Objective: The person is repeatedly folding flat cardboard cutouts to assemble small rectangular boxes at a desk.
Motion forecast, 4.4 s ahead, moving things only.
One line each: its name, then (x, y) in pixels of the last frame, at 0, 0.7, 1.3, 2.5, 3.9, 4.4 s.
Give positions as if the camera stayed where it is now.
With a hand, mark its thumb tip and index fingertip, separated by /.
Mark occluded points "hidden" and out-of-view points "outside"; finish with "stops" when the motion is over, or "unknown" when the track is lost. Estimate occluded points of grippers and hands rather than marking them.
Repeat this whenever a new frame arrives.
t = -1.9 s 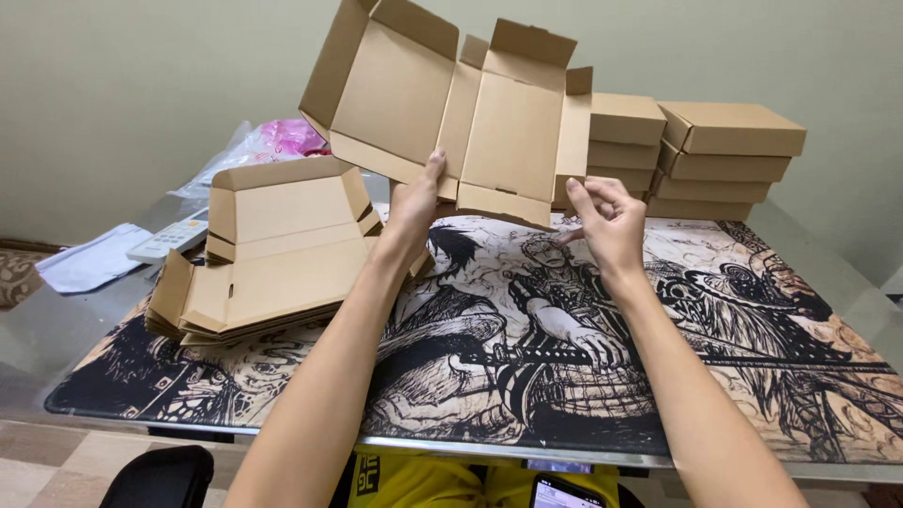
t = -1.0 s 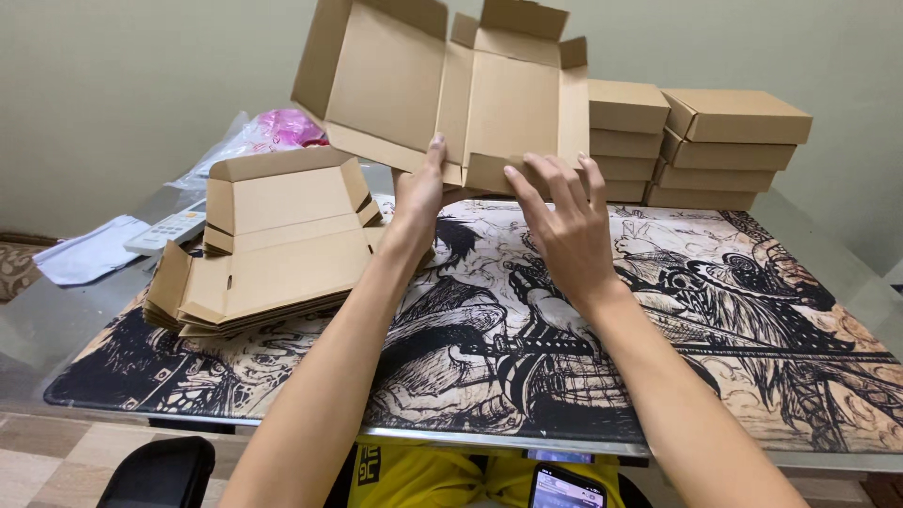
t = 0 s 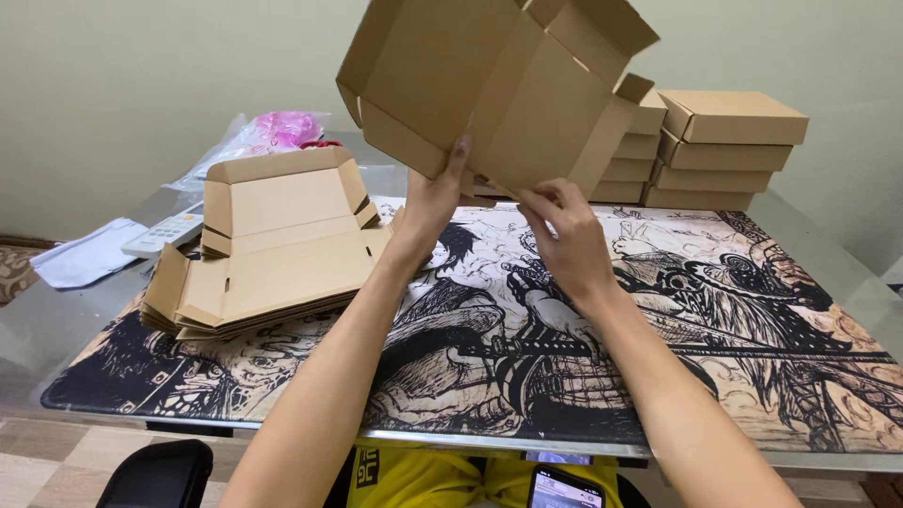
brown cardboard box cutout: (497, 92) (462, 100) (470, 105) (500, 174) (488, 176) (485, 187)
left hand: (474, 137)/(467, 128) (444, 129)/(417, 143) (441, 134)/(429, 136) (453, 168)/(422, 163) (426, 168)/(426, 167) (424, 151)/(415, 171)
right hand: (522, 207)/(517, 200) (513, 204)/(511, 176) (518, 198)/(517, 182) (651, 184)/(651, 208) (606, 199)/(589, 194) (565, 237)/(565, 215)

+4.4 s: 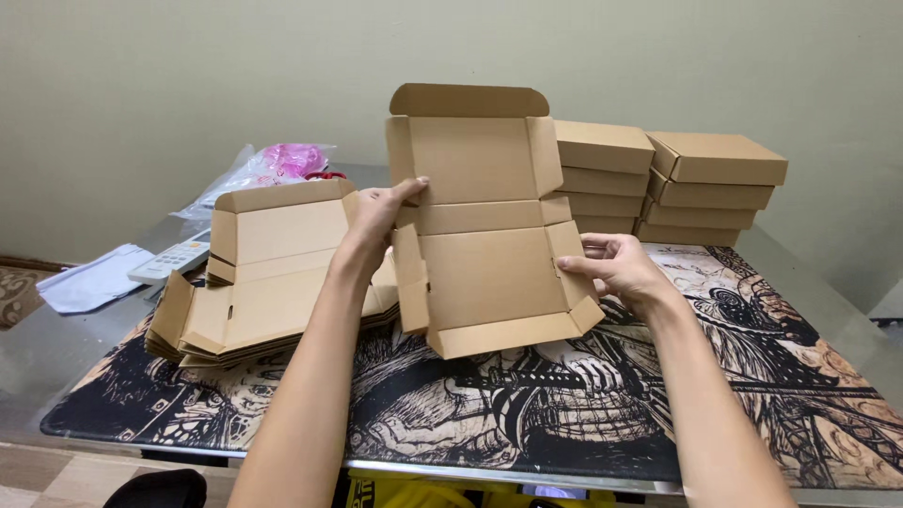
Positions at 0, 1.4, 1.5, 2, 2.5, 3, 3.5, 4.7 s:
brown cardboard box cutout: (484, 219) (493, 215) (492, 217) (516, 249) (525, 258) (534, 263) (528, 275) (530, 296)
left hand: (427, 184)/(418, 202) (428, 183)/(423, 198) (426, 183)/(422, 197) (464, 207)/(458, 221) (465, 213)/(456, 234) (475, 223)/(473, 225) (456, 223)/(463, 229) (473, 209)/(469, 184)
right hand: (559, 267)/(559, 245) (596, 231)/(595, 201) (613, 227)/(600, 202) (596, 237)/(586, 234) (586, 242)/(586, 234) (587, 244)/(592, 234) (604, 226)/(600, 228) (579, 243)/(588, 196)

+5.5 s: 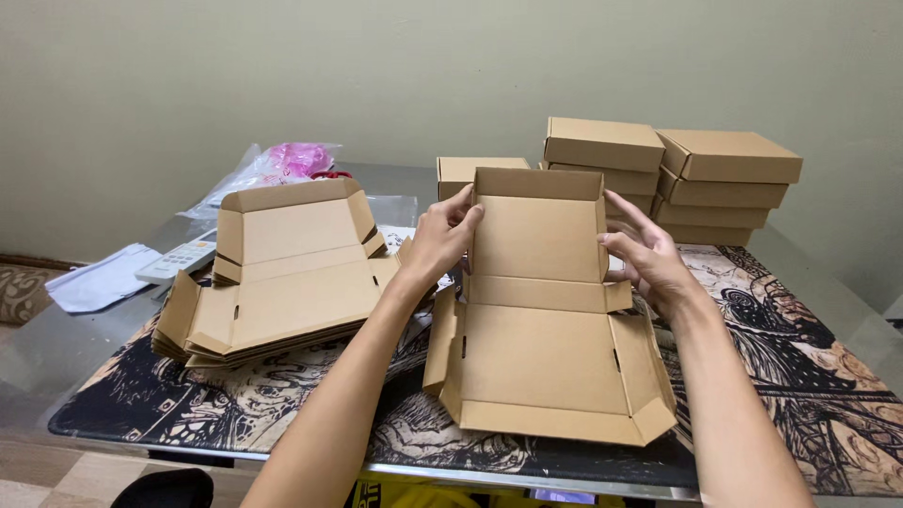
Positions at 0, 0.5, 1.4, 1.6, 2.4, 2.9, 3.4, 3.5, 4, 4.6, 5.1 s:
brown cardboard box cutout: (539, 296) (543, 308) (547, 316) (547, 320) (578, 208) (538, 198) (509, 196) (509, 195) (482, 208) (502, 193) (535, 199)
left hand: (477, 210)/(472, 185) (480, 219)/(479, 195) (470, 209)/(488, 188) (478, 224)/(499, 201) (434, 145)/(493, 186) (442, 162)/(503, 179) (450, 163)/(473, 170) (452, 161)/(471, 170) (451, 168)/(463, 159) (428, 164)/(448, 156) (367, 149)/(446, 157)
right hand: (595, 241)/(605, 191) (593, 247)/(602, 205) (619, 223)/(624, 199) (616, 224)/(617, 206) (688, 234)/(714, 227) (605, 208)/(633, 189) (570, 222)/(573, 204) (573, 221)/(575, 204) (538, 248)/(527, 220) (548, 226)/(550, 242) (591, 222)/(596, 234)

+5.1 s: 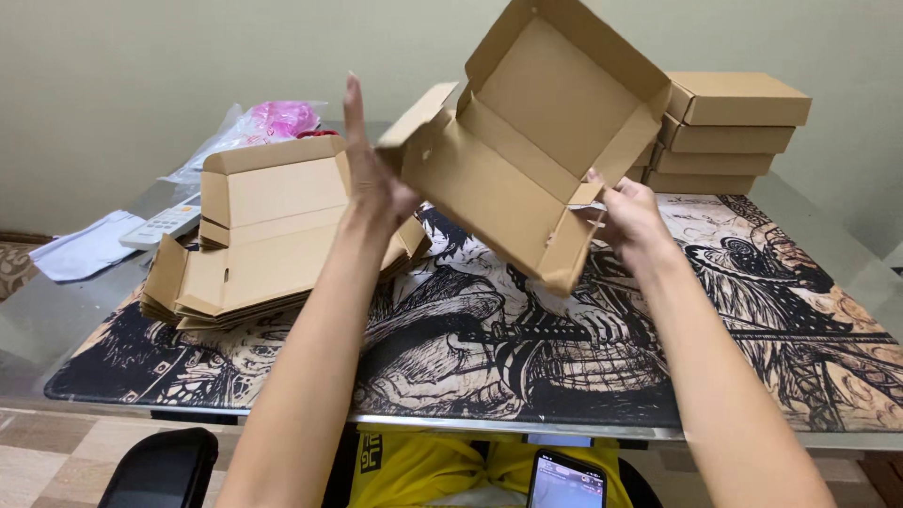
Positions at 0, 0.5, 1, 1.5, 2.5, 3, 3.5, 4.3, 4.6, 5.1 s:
brown cardboard box cutout: (529, 148) (529, 209) (458, 96) (456, 87) (497, 87) (493, 101) (488, 96) (535, 88) (500, 105) (509, 103)
left hand: (344, 89)/(431, 101) (461, 190)/(459, 187) (407, 137)/(398, 136) (439, 146)/(418, 148) (457, 131)/(457, 137) (444, 129)/(438, 138) (433, 134)/(426, 154) (500, 166)/(505, 157) (517, 195)/(515, 192) (504, 187)/(496, 184)
right hand: (588, 170)/(593, 182) (593, 176)/(592, 188) (613, 153)/(630, 118) (561, 154)/(576, 120) (575, 162)/(552, 124) (545, 191)/(549, 131) (535, 200)/(555, 135) (540, 195)/(580, 144) (518, 212)/(542, 159) (494, 218)/(532, 176)

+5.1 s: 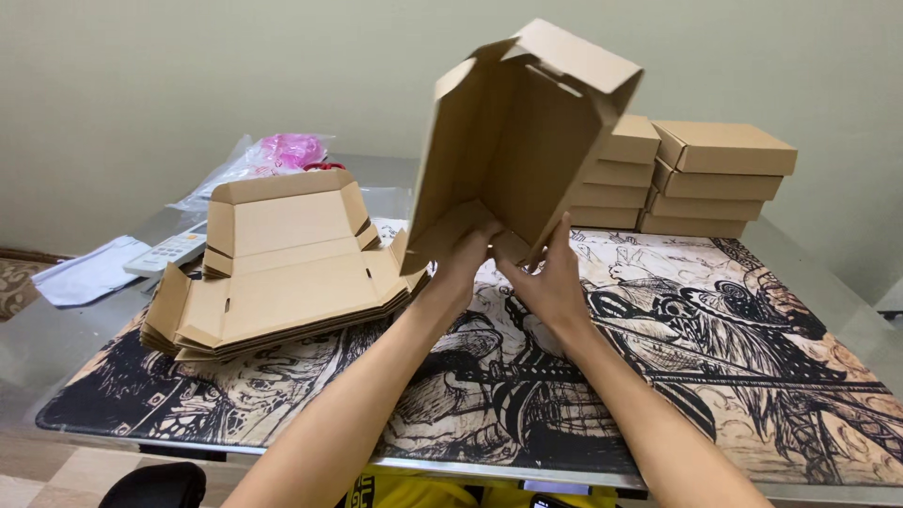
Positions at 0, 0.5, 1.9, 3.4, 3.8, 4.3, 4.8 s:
brown cardboard box cutout: (511, 148) (547, 128) (516, 174) (593, 171) (589, 177) (584, 166) (576, 161)
left hand: (504, 225)/(497, 221) (487, 182)/(493, 198) (456, 189)/(463, 202) (528, 205)/(516, 167) (561, 248)/(539, 186) (536, 227)/(511, 234) (556, 243)/(550, 210)
right hand: (494, 256)/(532, 217) (526, 228)/(546, 225) (621, 216)/(586, 213) (637, 185)/(613, 210) (624, 188)/(608, 217) (634, 188)/(598, 209) (595, 217)/(595, 227)

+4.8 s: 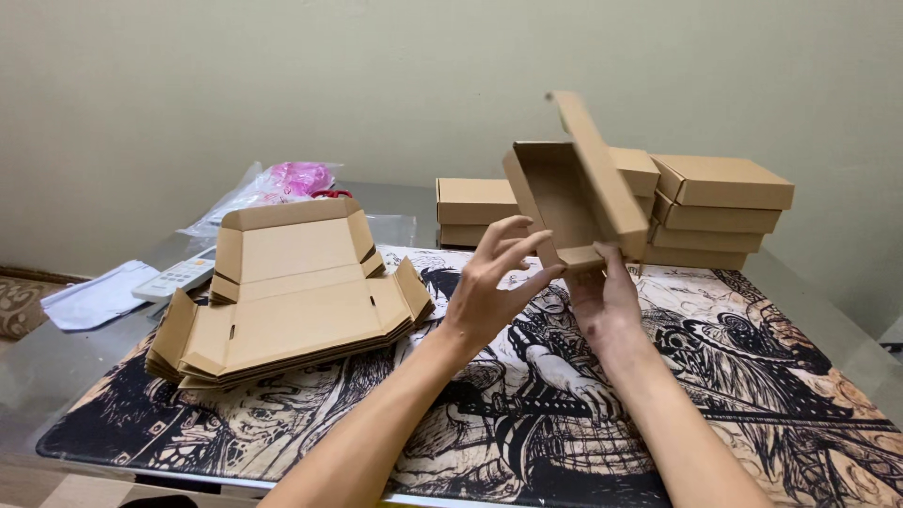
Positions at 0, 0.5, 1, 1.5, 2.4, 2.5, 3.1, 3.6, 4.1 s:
brown cardboard box cutout: (578, 190) (560, 210) (560, 213) (576, 224) (552, 208) (547, 208) (560, 234) (570, 223) (561, 198)
left hand: (560, 272)/(554, 239) (569, 320)/(545, 270) (563, 313)/(559, 284) (559, 311)/(549, 303) (555, 296)/(549, 282) (557, 293)/(551, 280) (498, 239)/(458, 186) (505, 242)/(474, 197) (489, 215)/(492, 211)
right hand: (597, 245)/(598, 254) (555, 261)/(555, 265) (560, 253)/(558, 260) (542, 247)/(553, 255) (573, 241)/(566, 234) (572, 241)/(565, 236) (607, 246)/(604, 252) (623, 232)/(608, 239) (621, 241)/(613, 227)

